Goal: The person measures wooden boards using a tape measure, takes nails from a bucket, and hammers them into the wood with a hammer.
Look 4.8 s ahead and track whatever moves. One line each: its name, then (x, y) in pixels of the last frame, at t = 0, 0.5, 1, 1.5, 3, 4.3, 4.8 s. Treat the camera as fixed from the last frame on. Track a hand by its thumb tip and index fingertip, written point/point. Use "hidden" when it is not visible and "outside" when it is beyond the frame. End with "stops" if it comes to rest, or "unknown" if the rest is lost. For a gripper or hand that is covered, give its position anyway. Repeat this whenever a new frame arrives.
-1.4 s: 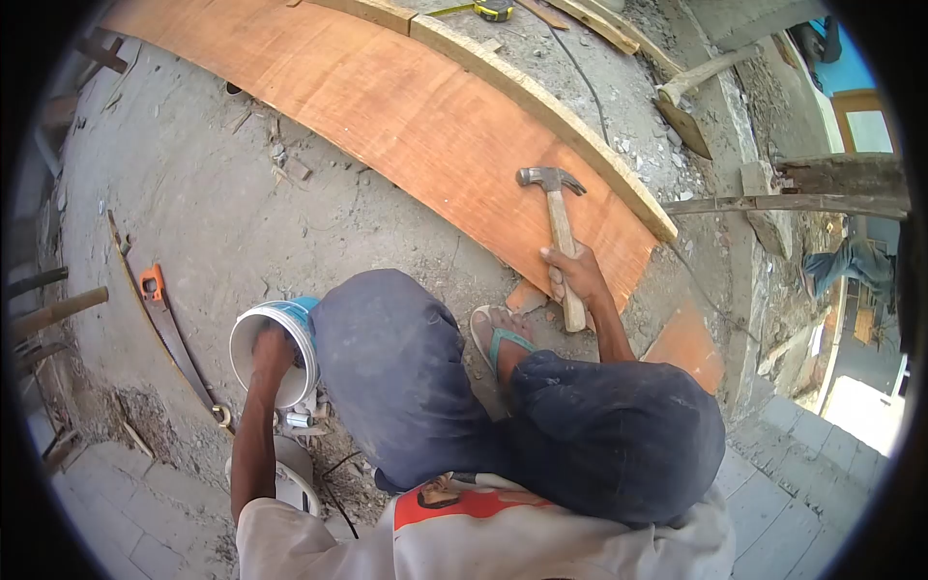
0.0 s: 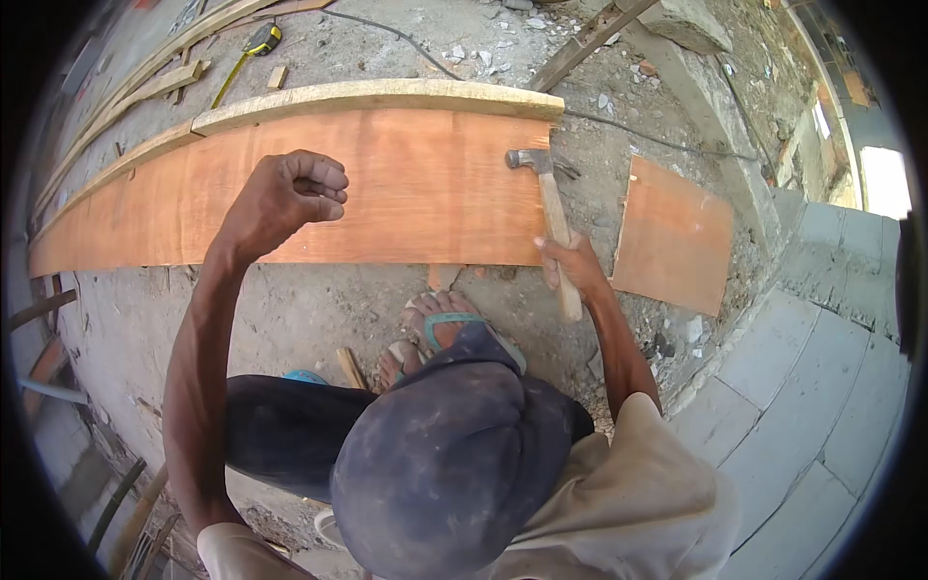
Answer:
claw hammer with wooden handle: (554, 215) (526, 246) (516, 259) (488, 268) (521, 225) (406, 176) (410, 172)
left hand: (337, 209)/(339, 179) (428, 236)/(430, 225) (418, 245)/(423, 210) (419, 244)/(421, 208) (380, 219)/(359, 178) unknown
right hand: (540, 240)/(547, 244) (507, 290)/(516, 278) (500, 303)/(505, 286) (486, 300)/(493, 280) (481, 286)/(492, 275) (444, 226)/(456, 204) (413, 220)/(420, 194)

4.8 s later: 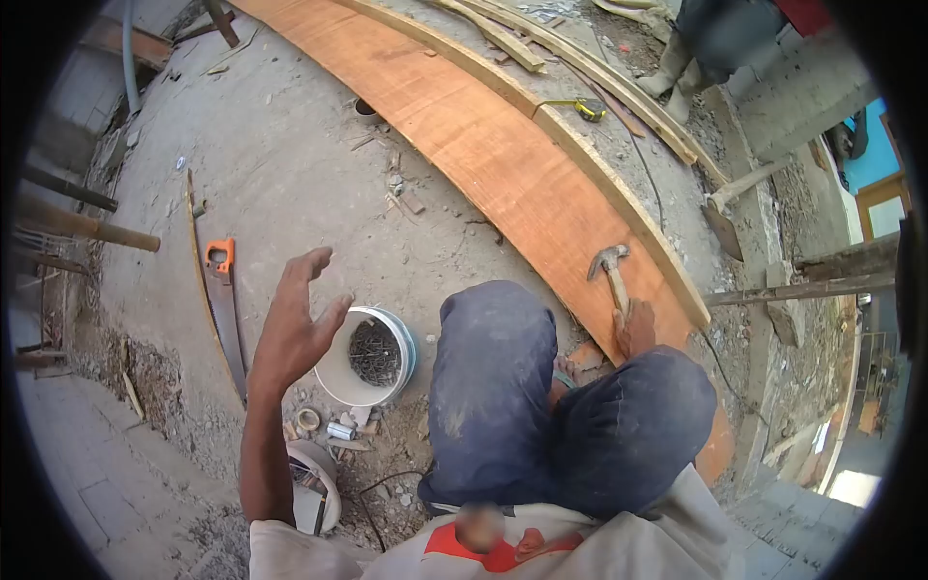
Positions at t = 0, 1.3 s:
claw hammer with wooden handle: (618, 287) (327, 24)
left hand: (343, 302)/(323, 253) (318, 337)/(314, 351)
right hand: (617, 316)/(632, 306) (600, 128)/(605, 98)

